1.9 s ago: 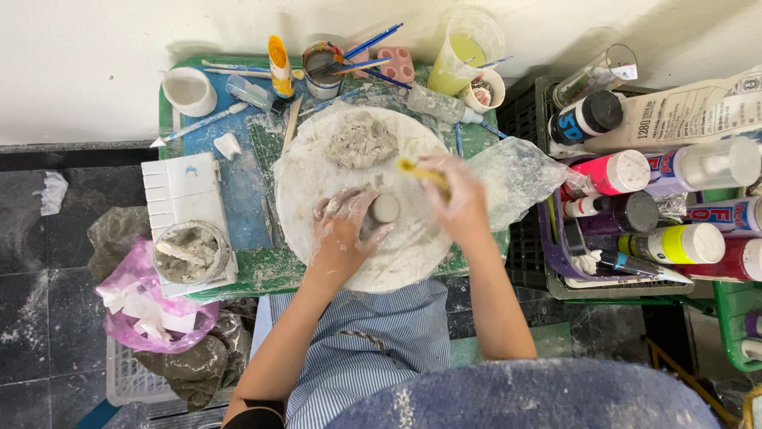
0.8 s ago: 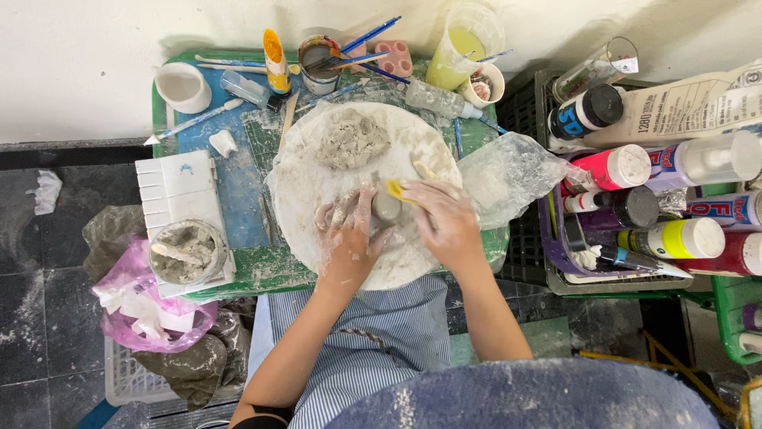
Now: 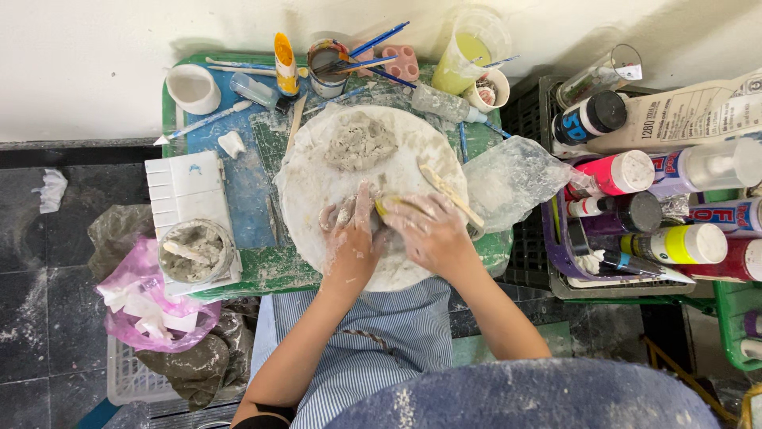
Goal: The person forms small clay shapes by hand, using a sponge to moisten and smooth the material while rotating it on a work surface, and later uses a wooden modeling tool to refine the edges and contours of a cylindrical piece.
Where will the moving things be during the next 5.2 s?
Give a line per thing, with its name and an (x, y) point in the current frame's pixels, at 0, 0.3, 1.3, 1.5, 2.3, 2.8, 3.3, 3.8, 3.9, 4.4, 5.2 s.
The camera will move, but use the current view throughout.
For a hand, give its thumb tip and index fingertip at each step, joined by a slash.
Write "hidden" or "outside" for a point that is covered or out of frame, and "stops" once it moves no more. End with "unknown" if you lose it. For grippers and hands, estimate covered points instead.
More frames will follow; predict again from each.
small grey clay cylinder: (381, 212) (390, 208) (390, 208) (391, 208) (390, 206) (379, 220) (368, 217) (360, 220) (358, 217) (376, 226) (379, 230)
round yellow sponge: (382, 207) (408, 222) (420, 220) (439, 212) (447, 233) (453, 224) (428, 224) (391, 230) (400, 224) (468, 207) (394, 248)
left hand: (387, 237)/(363, 186) (394, 235)/(365, 186) (386, 235)/(366, 181) (385, 232)/(366, 182) (394, 231)/(377, 165) (388, 248)/(363, 181) (371, 233)/(366, 188) (335, 209)/(366, 197) (326, 204)/(363, 192) (390, 248)/(358, 190) (396, 254)/(381, 205)
right hand: (406, 233)/(390, 218) (425, 235)/(414, 228) (422, 241)/(418, 233) (437, 216)/(436, 203) (449, 244)/(461, 210) (455, 235)/(463, 203) (414, 224)/(432, 213) (381, 233)/(383, 217) (394, 224)/(398, 206) (463, 218)/(495, 183) (417, 255)/(402, 254)

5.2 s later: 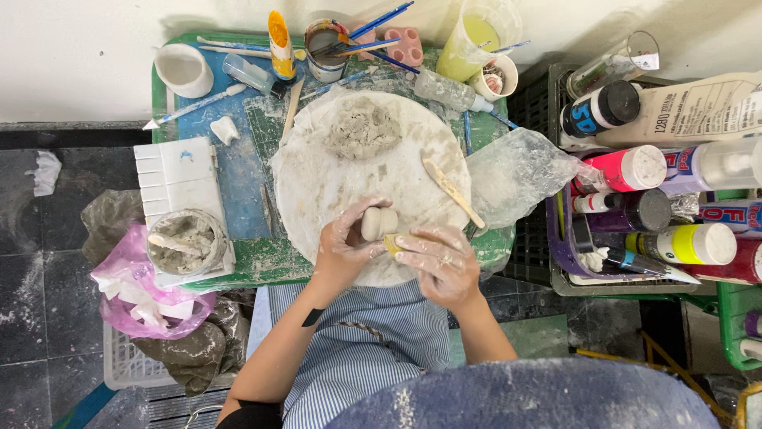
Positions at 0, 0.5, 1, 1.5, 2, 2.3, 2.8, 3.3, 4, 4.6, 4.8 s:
small grey clay cylinder: (379, 223) (384, 221) (375, 217) (376, 214) (375, 212) (367, 207) (379, 202) (381, 202) (384, 203) stops
round yellow sponge: (393, 244) (435, 218) (388, 236) (411, 228) (426, 233) (404, 251) (430, 218) (445, 223) stops
left hand: (395, 248)/(381, 197) (392, 246)/(384, 192) (347, 205)/(380, 190) (355, 207)/(378, 191) (359, 210)/(374, 188) (369, 214)/(361, 179) (380, 236)/(357, 177) (381, 249)/(330, 185) (390, 260)/(337, 194) (385, 235)/(346, 173) (361, 202)/(366, 160)
right hand: (417, 250)/(402, 249) (424, 223)/(435, 205) (387, 251)/(376, 243) (398, 229)/(408, 214) (418, 232)/(427, 220) (401, 245)/(411, 229) (418, 214)/(426, 187) (332, 181)/(338, 126) (373, 230)/(376, 177) (437, 194)/(435, 161) (436, 167)/(421, 137)

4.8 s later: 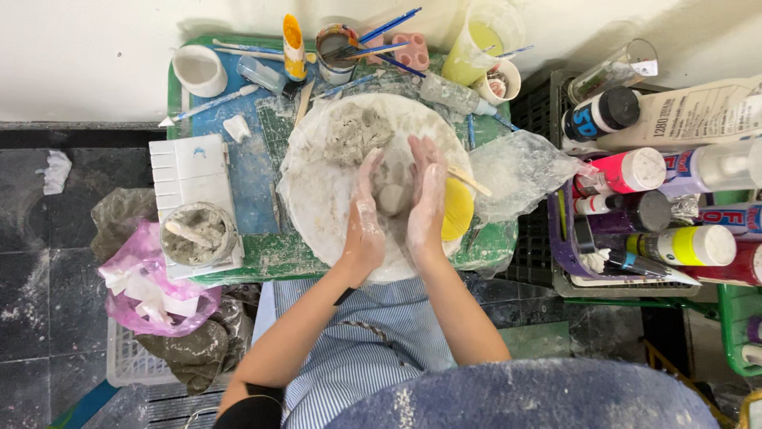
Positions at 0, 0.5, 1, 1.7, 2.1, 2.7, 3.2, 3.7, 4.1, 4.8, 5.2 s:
small grey clay cylinder: (394, 199) (396, 203) (395, 202) (389, 200) (400, 206) (382, 234) (379, 250) (387, 233) (406, 241) (402, 257) (391, 268)
left hand: (367, 197)/(372, 159) (383, 172)/(417, 131) (375, 166)/(420, 132) (359, 224)/(354, 183) (361, 222)/(360, 188) (326, 188)/(397, 166) (372, 225)/(377, 167) (330, 198)/(401, 174) (372, 258)/(393, 194) (358, 266)/(399, 192) (319, 224)/(393, 177)
right hand: (439, 165)/(425, 138) (437, 160)/(424, 132) (429, 163)/(431, 129) (376, 223)/(402, 180) (389, 227)/(411, 183) (381, 258)/(418, 188) (378, 249)/(400, 174) (509, 233)/(489, 147) (431, 220)/(418, 168) (447, 253)/(430, 178) (417, 252)/(425, 179)

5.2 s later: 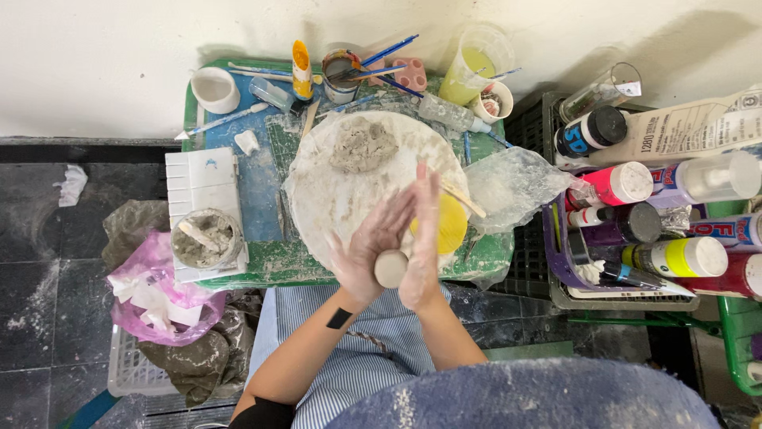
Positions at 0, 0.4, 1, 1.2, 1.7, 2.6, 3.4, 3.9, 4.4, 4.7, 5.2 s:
small grey clay cylinder: (391, 268) (403, 260) (390, 255) (402, 250) (372, 253) (387, 230) (392, 228) (398, 233) (391, 224) (385, 189) (377, 203)
left hand: (323, 227)/(393, 184) (386, 265)/(397, 212) (345, 234)/(401, 199) (353, 234)/(405, 207) (321, 231)/(369, 168) (402, 246)/(386, 198) (394, 247)/(387, 197) (396, 246)/(405, 212) (392, 243)/(398, 203) (389, 199)/(406, 173) (398, 238)/(405, 197)
right hand: (416, 251)/(423, 185) (470, 216)/(440, 155) (435, 219)/(443, 173) (498, 197)/(481, 145) (384, 298)/(400, 215) (407, 250)/(408, 212) (415, 227)/(390, 214) (409, 245)/(396, 210) (411, 233)/(417, 196) (413, 223)/(421, 201) (409, 229)/(418, 206)

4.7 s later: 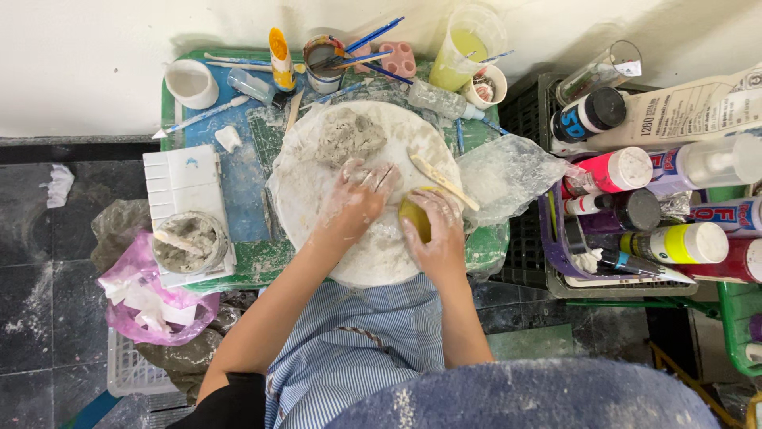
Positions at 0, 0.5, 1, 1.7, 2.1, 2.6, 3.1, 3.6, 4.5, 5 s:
small grey clay cylinder: (376, 185) (368, 200) (388, 199) (382, 197) (382, 197) (404, 192) (372, 266) (342, 251) (349, 218) (344, 216)
clay-stained flat wooden tool: (444, 182) (444, 182) (444, 182) (444, 182) (444, 182) (444, 182) (444, 182) (444, 182) (423, 191) (414, 187)
left hand: (381, 196)/(396, 168) (390, 236)/(395, 194) (381, 229)/(373, 178) (370, 236)/(358, 195) (350, 263)/(337, 239) (345, 264)/(337, 241) (377, 294)/(369, 250) (360, 270)/(341, 237) (362, 236)/(347, 199) (357, 233)/(341, 196)
right hand: (405, 220)/(412, 197) (402, 226)/(409, 202) (394, 221)/(389, 192) (444, 223)/(453, 203) (401, 234)/(418, 199) (389, 209)/(396, 176) (373, 282)/(364, 226) (428, 233)/(437, 208) (448, 201)/(453, 183) (495, 189)/(498, 175)

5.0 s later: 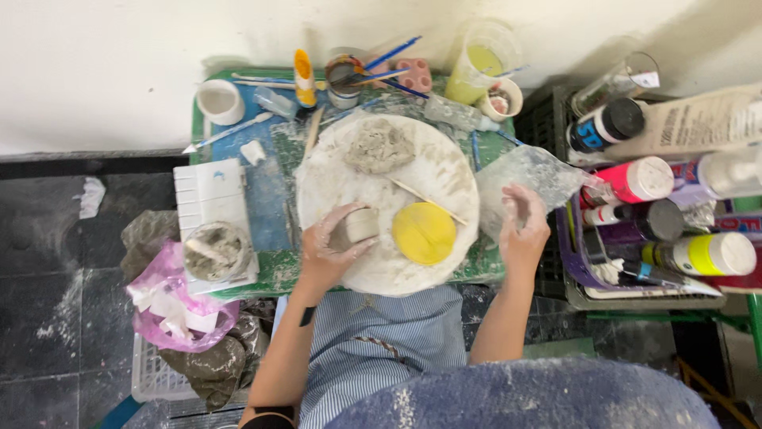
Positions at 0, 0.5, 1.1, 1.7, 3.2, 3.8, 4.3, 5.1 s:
small grey clay cylinder: (362, 224) (348, 218) (319, 235) hidden (345, 234) (359, 241) stops
pale pointed wooden modeling knife: hidden hidden hidden hidden (476, 213) (429, 254) (433, 257) (433, 250)
left hand: (374, 241)/(360, 205) (364, 230)/(347, 197) (332, 250)/(317, 213) (345, 239)/(346, 203) (357, 253)/(341, 213) (363, 259)/(356, 217) (364, 262)/(358, 220) (369, 263)/(360, 222)
right hand: (510, 201)/(514, 187) (491, 208)/(497, 197) (447, 247)/(456, 241) (399, 163)/(397, 146) (439, 206)/(439, 208) (404, 243)/(407, 236) stops

